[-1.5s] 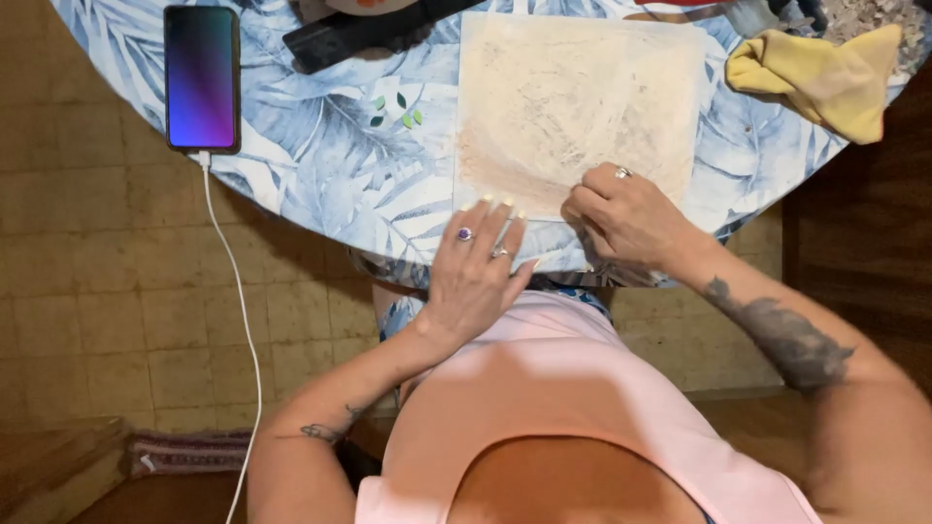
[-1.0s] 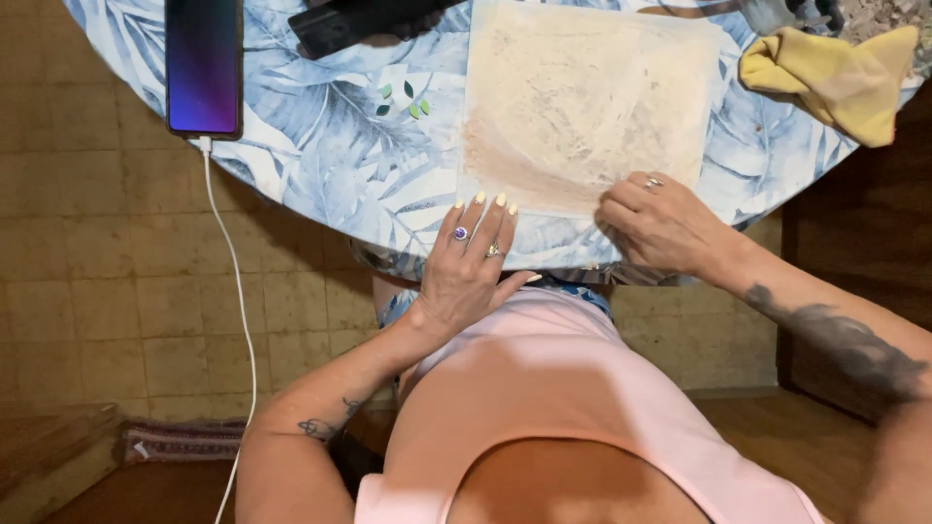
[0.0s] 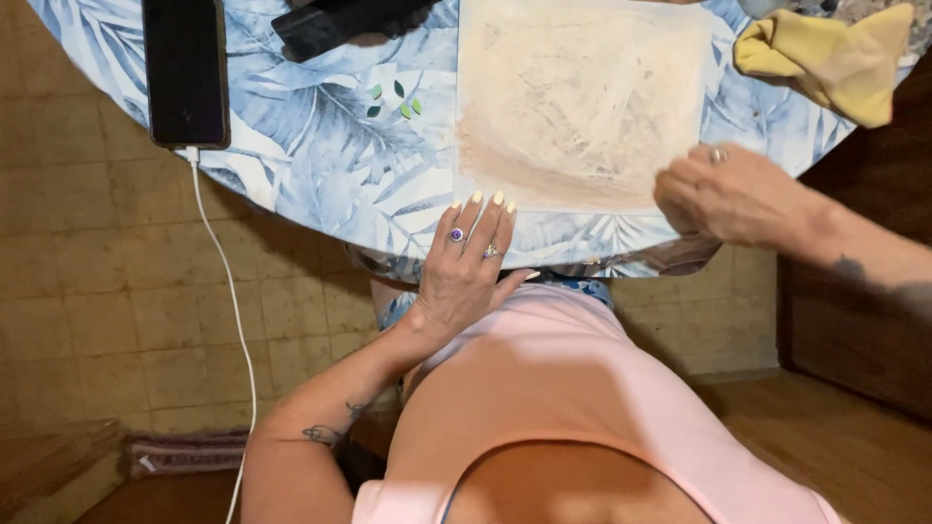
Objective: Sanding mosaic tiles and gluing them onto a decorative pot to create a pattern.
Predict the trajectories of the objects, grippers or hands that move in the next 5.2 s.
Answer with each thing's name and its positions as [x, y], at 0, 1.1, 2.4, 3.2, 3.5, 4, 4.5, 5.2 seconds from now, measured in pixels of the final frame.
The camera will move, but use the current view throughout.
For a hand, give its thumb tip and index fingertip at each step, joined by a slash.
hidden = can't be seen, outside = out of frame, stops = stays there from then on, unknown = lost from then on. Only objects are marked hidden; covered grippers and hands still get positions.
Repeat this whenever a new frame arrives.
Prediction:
left hand: [535, 269]/[510, 212] [555, 231]/[572, 181] [525, 271]/[511, 217] [526, 296]/[503, 228] [521, 299]/[501, 232] [535, 197]/[535, 166] [532, 171]/[546, 143] [535, 179]/[538, 157]
right hand: [675, 186]/[678, 195] [571, 199]/[562, 222] [605, 212]/[607, 211] [530, 198]/[544, 198] [579, 223]/[570, 218] [554, 165]/[558, 183] [548, 144]/[553, 178] [548, 160]/[561, 197]

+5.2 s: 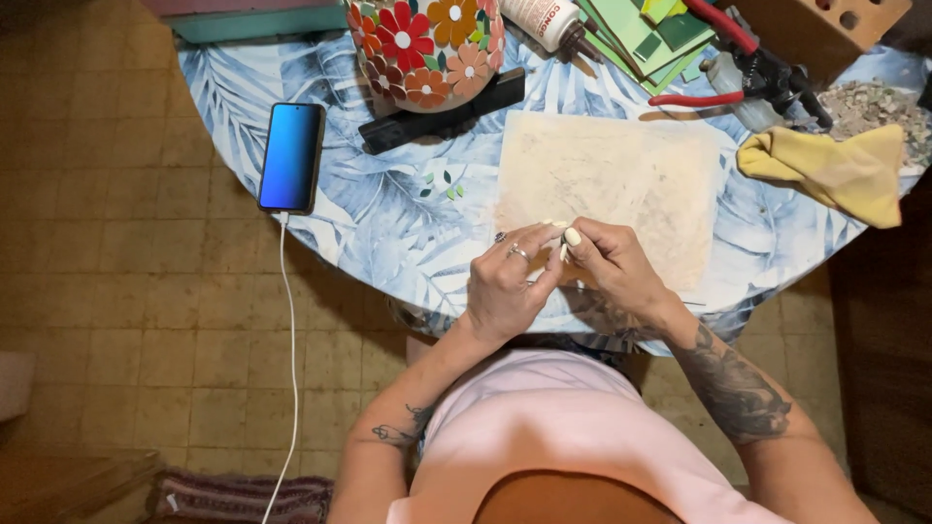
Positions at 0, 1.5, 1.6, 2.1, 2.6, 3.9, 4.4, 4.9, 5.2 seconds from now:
left hand: [555, 248]/[557, 231] [546, 338]/[533, 288] [549, 338]/[535, 286] [553, 335]/[534, 279] [563, 275]/[569, 259] [557, 347]/[551, 289] [551, 344]/[549, 287] stops
right hand: [567, 235]/[578, 266] [597, 282]/[610, 281] [549, 263]/[558, 262] [747, 232]/[737, 226] [582, 267]/[587, 282] [605, 278]/[614, 277] [612, 289]/[624, 288] [619, 291]/[628, 289] [516, 247]/[521, 247]

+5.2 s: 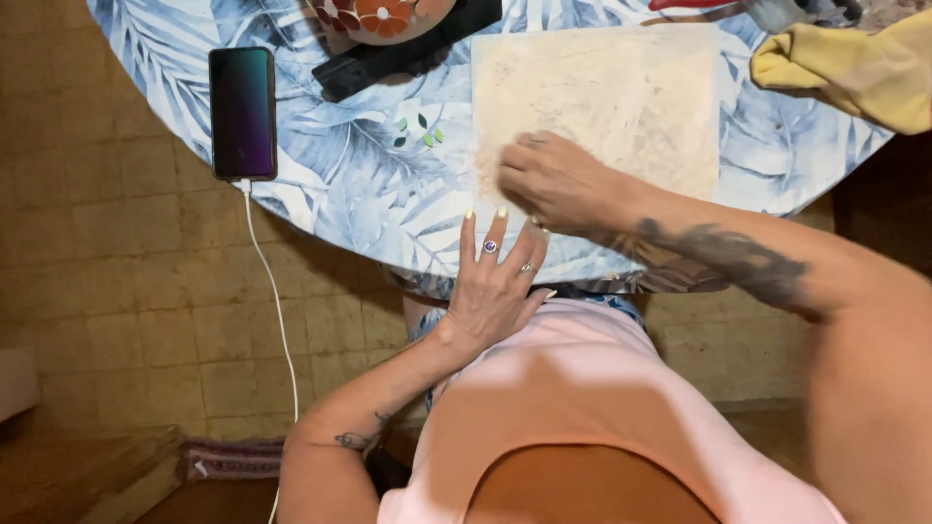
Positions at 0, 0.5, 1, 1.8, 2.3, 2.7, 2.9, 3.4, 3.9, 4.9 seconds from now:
left hand: [551, 288]/[543, 236] [550, 280]/[548, 253] [544, 288]/[533, 271] [532, 269]/[536, 254] [553, 304]/[536, 246] [546, 302]/[535, 243] [545, 300]/[534, 244] [553, 274]/[545, 223] [546, 209]/[557, 181] [546, 286]/[529, 227]
right hand: [506, 191]/[511, 192] [543, 316]/[551, 309] [566, 311]/[559, 293] [554, 308]/[553, 295] [523, 193]/[536, 190] [605, 215]/[615, 210] [483, 176]/[494, 172] [681, 156]/[677, 162] [567, 198]/[563, 221] [519, 190]/[526, 187]

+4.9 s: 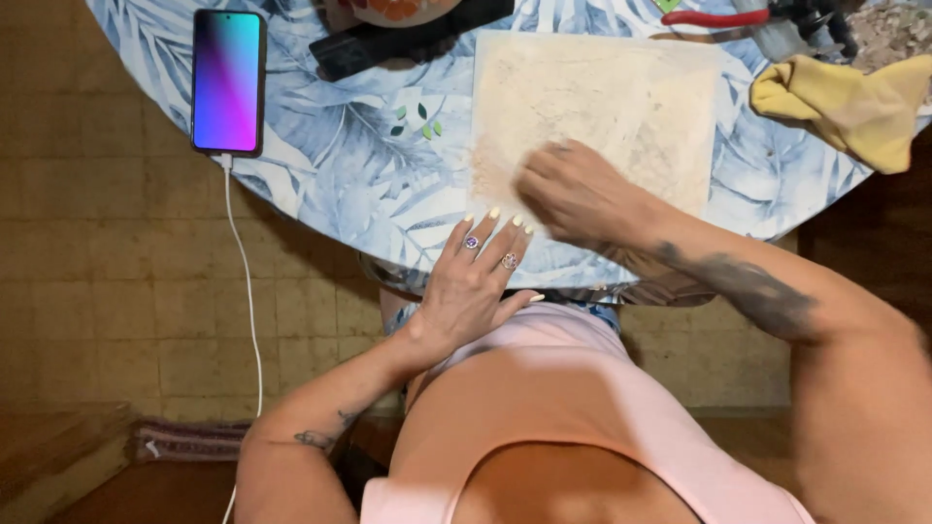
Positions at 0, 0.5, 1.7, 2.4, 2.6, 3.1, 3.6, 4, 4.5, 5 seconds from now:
left hand: [539, 294]/[528, 234] [540, 297]/[529, 236] [543, 280]/[534, 225] [558, 161]/[573, 153] [554, 176]/[571, 158] [558, 177]/[563, 174] [537, 179]/[564, 174] [543, 187]/[562, 171] [371, 148]/[377, 116] [336, 103]/[334, 82]
right hand: [522, 195]/[529, 192] [533, 201]/[535, 195] [711, 196]/[701, 175] [580, 166]/[564, 189] [579, 162]/[558, 190] [568, 181]/[555, 205] [574, 184]/[556, 203] [570, 185]/[551, 199] [488, 126]/[485, 123] [437, 108]/[444, 88]

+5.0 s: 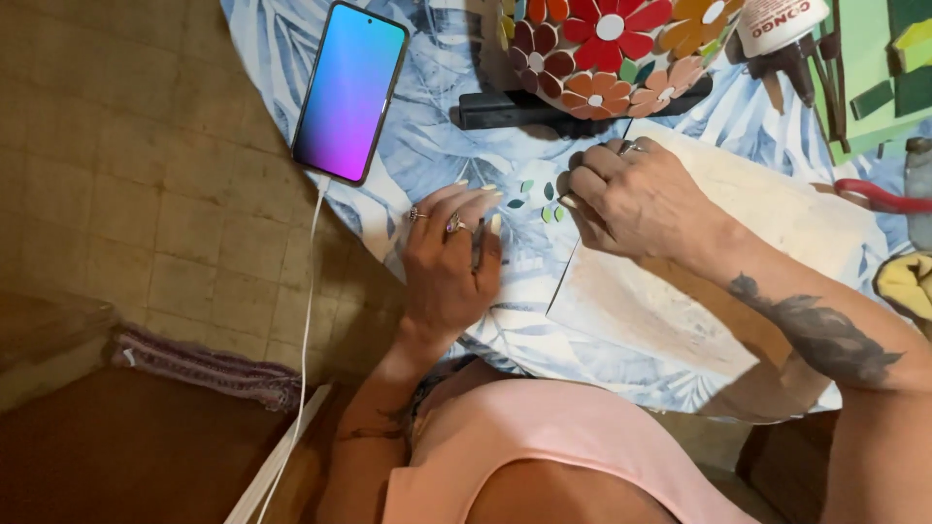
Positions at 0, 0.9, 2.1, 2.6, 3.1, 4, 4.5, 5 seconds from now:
light teal-green leaf-shaped tile: [526, 186] [528, 188] [642, 266] [653, 279] [653, 288] [654, 297] hidden hidden
left hand: [493, 218]/[497, 194] [528, 199]/[519, 193] [663, 316]/[670, 307] [672, 332]/[676, 328] [682, 345]/[679, 332] [674, 348]/[678, 335] [657, 394]/[644, 372] [624, 436]/[624, 378]
right hand: [572, 211]/[588, 193] [619, 227]/[621, 210] [682, 293]/[663, 287] [706, 311]/[683, 323] [698, 320]/[679, 334] [686, 330]/[675, 350] [681, 328]/[678, 338] [657, 351]/[662, 349]

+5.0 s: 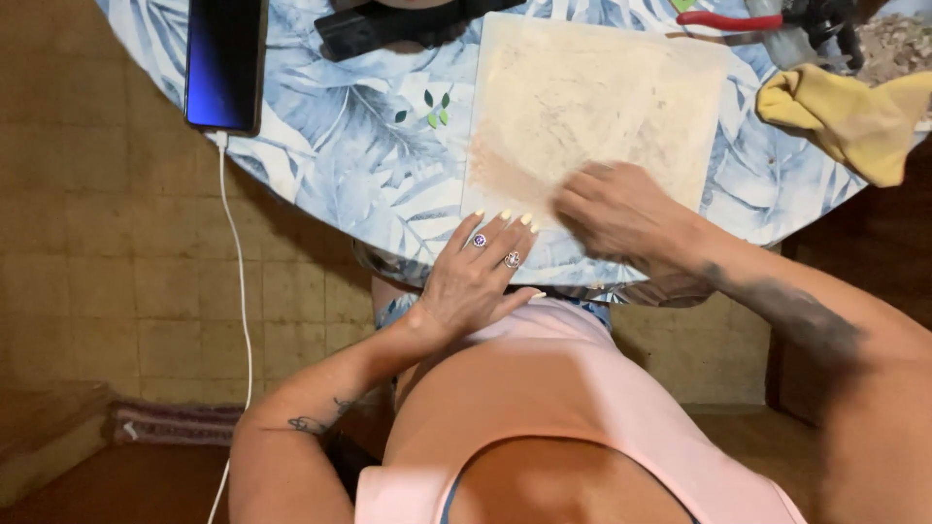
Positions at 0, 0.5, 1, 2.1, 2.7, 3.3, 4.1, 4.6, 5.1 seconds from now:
left hand: [544, 290]/[531, 237] [539, 287]/[528, 238] [538, 291]/[528, 240] [563, 225]/[572, 204] [543, 250]/[540, 230] [530, 286]/[513, 231] [531, 289]/[516, 230] [560, 243]/[566, 221] [558, 244]/[550, 233]
right hand: [562, 212]/[568, 211] [483, 163]/[495, 162] [471, 171]/[481, 168] [573, 212]/[567, 239] [585, 219]/[596, 217] [535, 211]/[542, 210] [728, 183]/[715, 173] [573, 225]/[574, 243] [574, 219]/[583, 234]

